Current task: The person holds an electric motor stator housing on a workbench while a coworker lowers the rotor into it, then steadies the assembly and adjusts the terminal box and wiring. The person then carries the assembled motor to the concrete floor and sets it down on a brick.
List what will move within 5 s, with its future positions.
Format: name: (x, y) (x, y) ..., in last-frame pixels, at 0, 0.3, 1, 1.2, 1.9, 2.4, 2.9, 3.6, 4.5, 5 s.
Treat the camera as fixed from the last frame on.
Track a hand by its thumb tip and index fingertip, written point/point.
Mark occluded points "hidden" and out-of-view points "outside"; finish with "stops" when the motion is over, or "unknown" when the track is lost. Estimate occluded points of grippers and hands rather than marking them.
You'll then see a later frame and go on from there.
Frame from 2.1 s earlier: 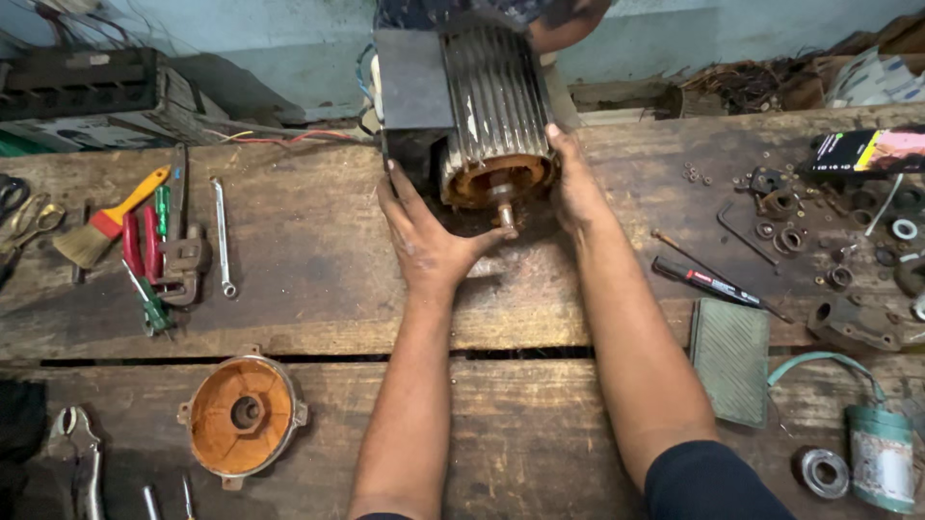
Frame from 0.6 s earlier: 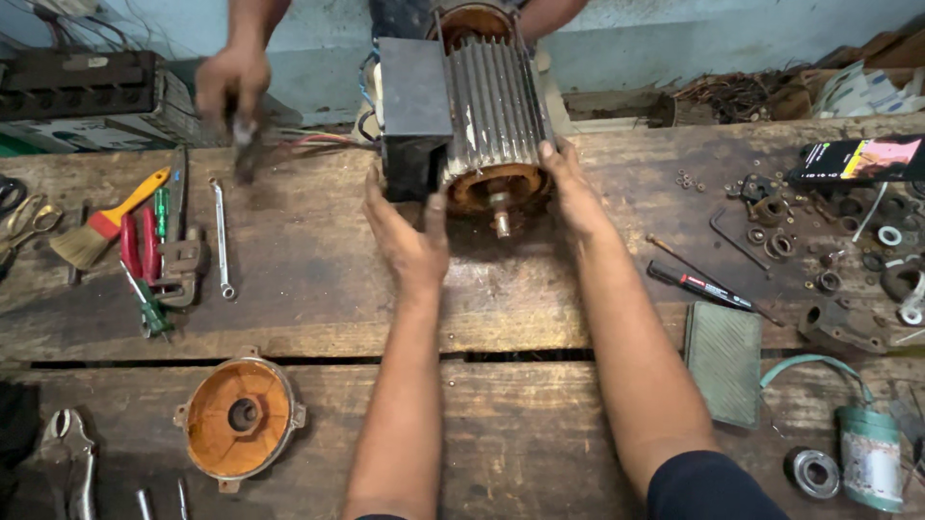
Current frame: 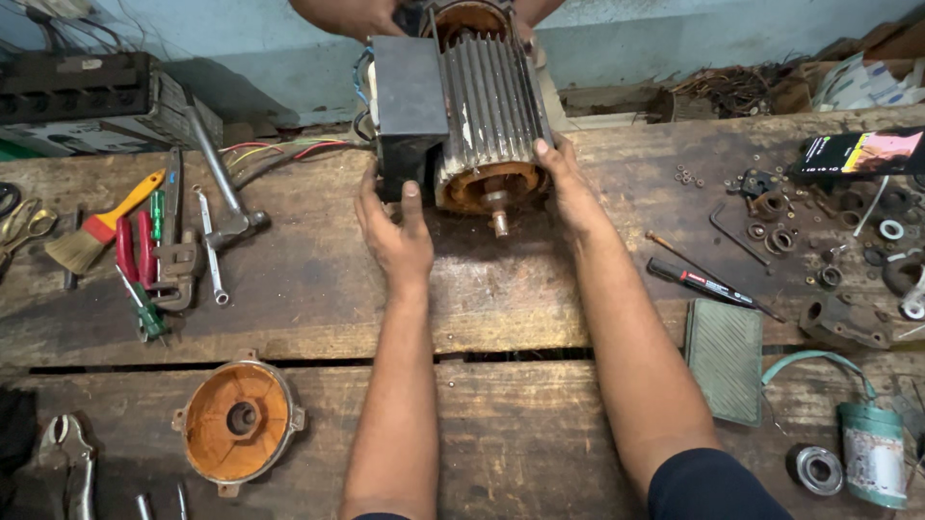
finned electric motor housing with terminal box: (467, 123) (466, 124) (468, 122) (467, 124) (468, 150) (461, 169) (482, 179) stops
rusty motor end cover with long bolts: (471, 22) (471, 22) (471, 22) (471, 22) (471, 22) (471, 22) (471, 22) (304, 283) (308, 301) (58, 424)
left hand: (411, 186)/(370, 167) (414, 185)/(372, 168) (416, 181)/(371, 164) (415, 182)/(373, 166) (433, 212)/(383, 204) (448, 263)/(386, 239) (446, 400)/(370, 364) (288, 410)/(238, 422) (166, 237)/(210, 262) outside
right hand: (538, 143)/(550, 126) (538, 144)/(555, 130) (538, 145)/(554, 131) (539, 143)/(548, 128) (551, 162)/(537, 156) (567, 156)/(560, 149) (551, 253)/(564, 226) (342, 350)/(352, 332) (298, 237)/(318, 230) outside

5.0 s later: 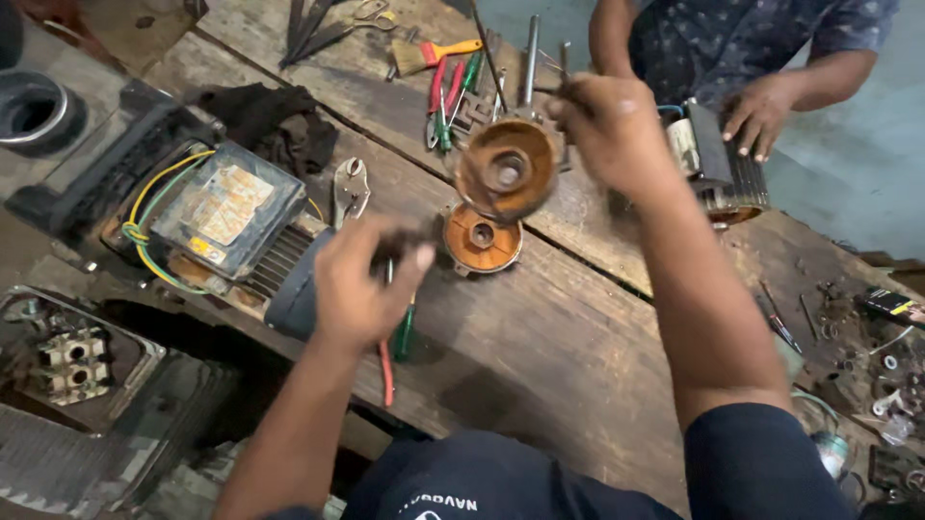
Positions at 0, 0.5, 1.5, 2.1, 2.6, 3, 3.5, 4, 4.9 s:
finned electric motor housing with terminal box: (715, 166) (715, 166) (715, 166) (715, 166) (715, 166) (715, 166) (715, 166) (713, 221) (718, 225)
rusty motor end cover with long bolts: (507, 169) (404, 164) (408, 176) stops
left hand: (423, 250)/(407, 233) (351, 288)/(334, 276) (535, 355)/(528, 332) (612, 383)/(604, 359) (581, 351)/(573, 347) (590, 359)/(578, 352) (600, 305)/(577, 272) (660, 218)/(645, 194) (649, 213)/(656, 203)
right hand: (553, 103)/(560, 103) (435, 128)/(445, 132) (585, 329)/(584, 322) (633, 394)/(628, 392) (620, 384)/(618, 398) (618, 392)/(623, 403) (637, 351)/(644, 350) (621, 348)/(651, 334) (625, 355)/(655, 339)

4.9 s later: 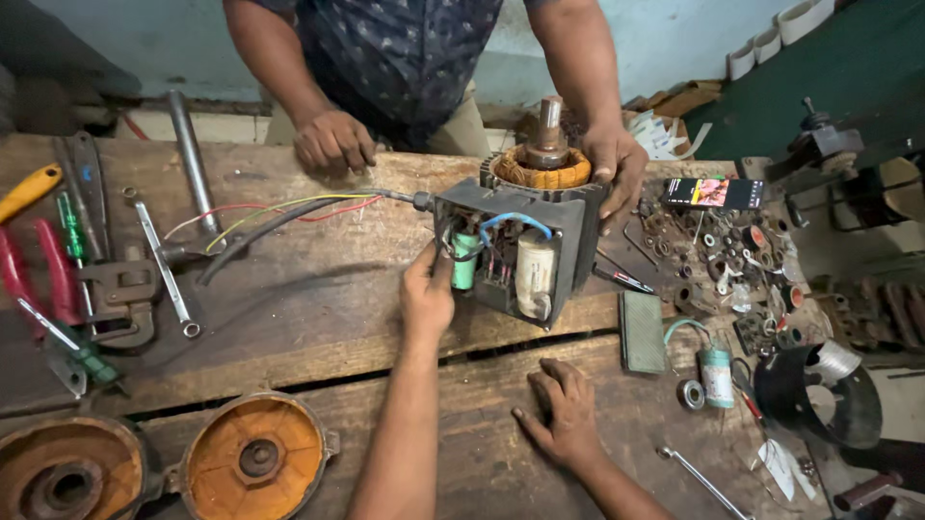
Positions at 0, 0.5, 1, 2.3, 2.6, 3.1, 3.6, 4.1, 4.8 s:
left hand: (448, 253)/(449, 234) (447, 252)/(444, 245) (445, 254)/(432, 247) (443, 285)/(435, 277) (442, 285)/(433, 277) (443, 270)/(431, 264) (442, 259)/(430, 249) (439, 251)/(428, 217) (433, 242)/(422, 215)

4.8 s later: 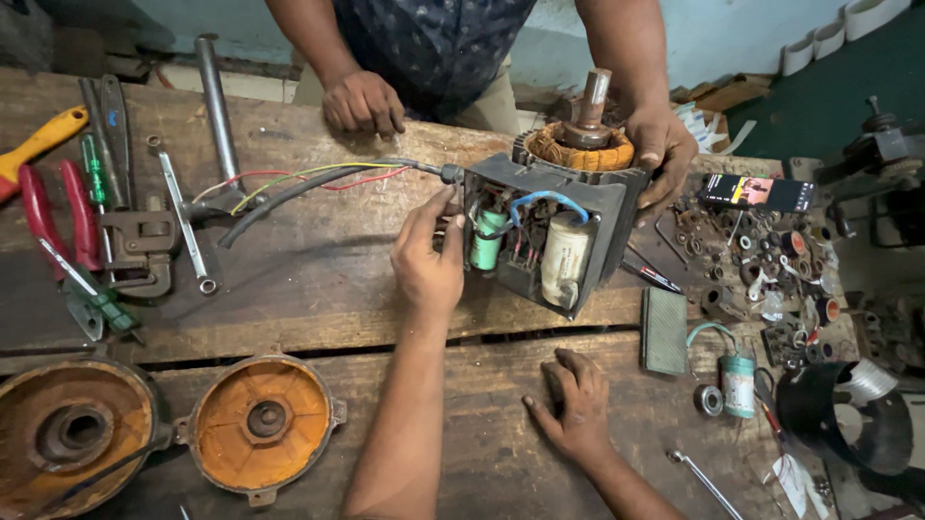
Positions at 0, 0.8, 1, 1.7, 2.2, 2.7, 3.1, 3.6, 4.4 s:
left hand: (457, 218)/(448, 189) (461, 215)/(456, 188) (462, 215)/(458, 187) (464, 215)/(457, 184) (470, 186)/(461, 167) (472, 179)/(463, 165) stops

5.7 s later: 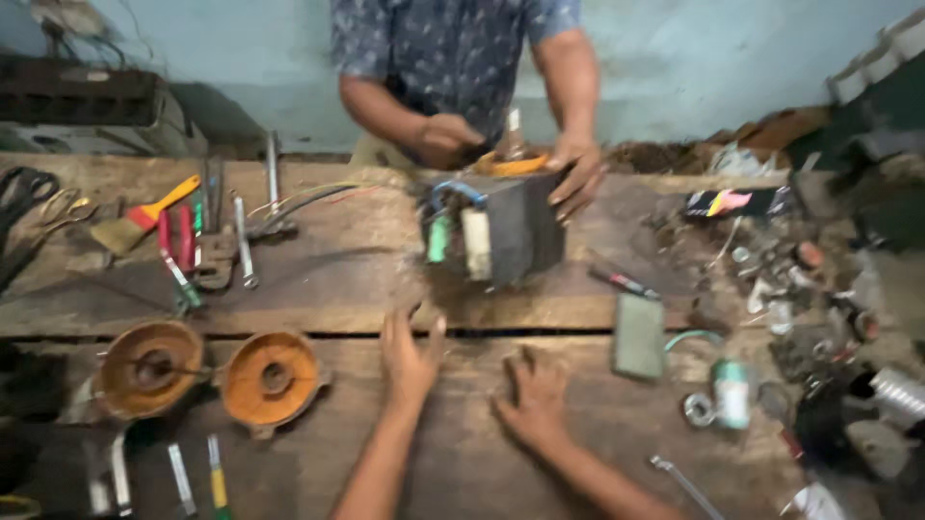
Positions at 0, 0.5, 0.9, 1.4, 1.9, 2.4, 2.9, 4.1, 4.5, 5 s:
finned electric motor housing with terminal box: (499, 224) (499, 224) (496, 219) (504, 214) (513, 225) (511, 206) (508, 197) (511, 210) (509, 218) (504, 218)
left hand: (438, 324)/(414, 301) (469, 355)/(431, 323) stops
right hand: (492, 397)/(510, 360) (526, 259)/(569, 243) (518, 241)/(561, 215) (514, 246)/(554, 212) (507, 255)/(549, 213) (501, 251)/(547, 210) (491, 249)/(545, 212) (490, 255)/(550, 210) stops

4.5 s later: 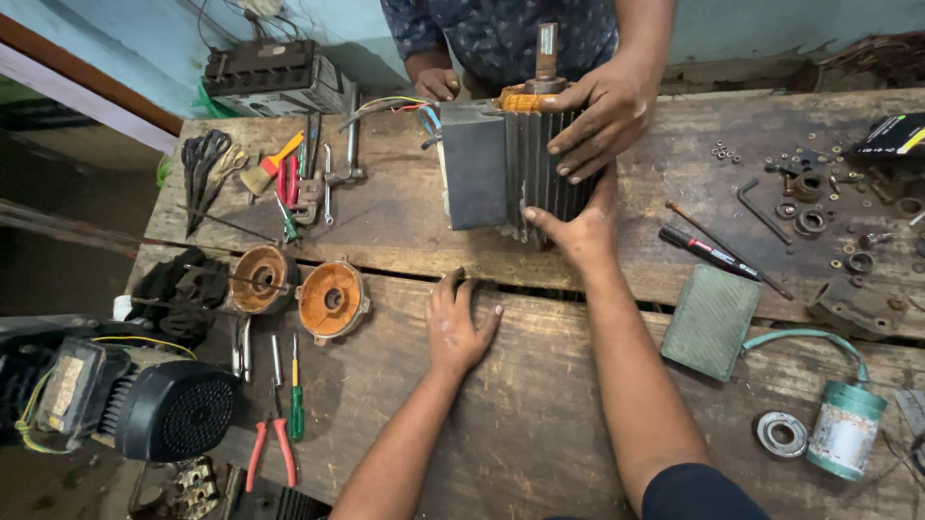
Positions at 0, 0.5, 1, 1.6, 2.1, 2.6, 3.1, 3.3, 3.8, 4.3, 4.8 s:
finned electric motor housing with terminal box: (517, 165) (515, 165) (513, 164) (512, 166) (511, 166) (512, 166) (510, 167) (508, 169) (512, 176) stops
left hand: (499, 308)/(470, 277) (499, 309)/(472, 277) (498, 308)/(470, 277) (497, 309)/(470, 277) (497, 309)/(471, 278) (498, 308)/(471, 278) (498, 309)/(470, 278) (497, 310)/(471, 278) (464, 263)/(415, 235) (493, 216)/(427, 197) (493, 217)/(425, 196)
right hand: (527, 213)/(611, 154) (528, 209)/(611, 153) (527, 209)/(609, 152) (526, 209)/(608, 152) (525, 207)/(607, 148) (525, 208)/(608, 150) (525, 208)/(609, 150) (525, 208)/(603, 144) (542, 197)/(597, 143) (550, 191)/(596, 146) (550, 189)/(595, 143)

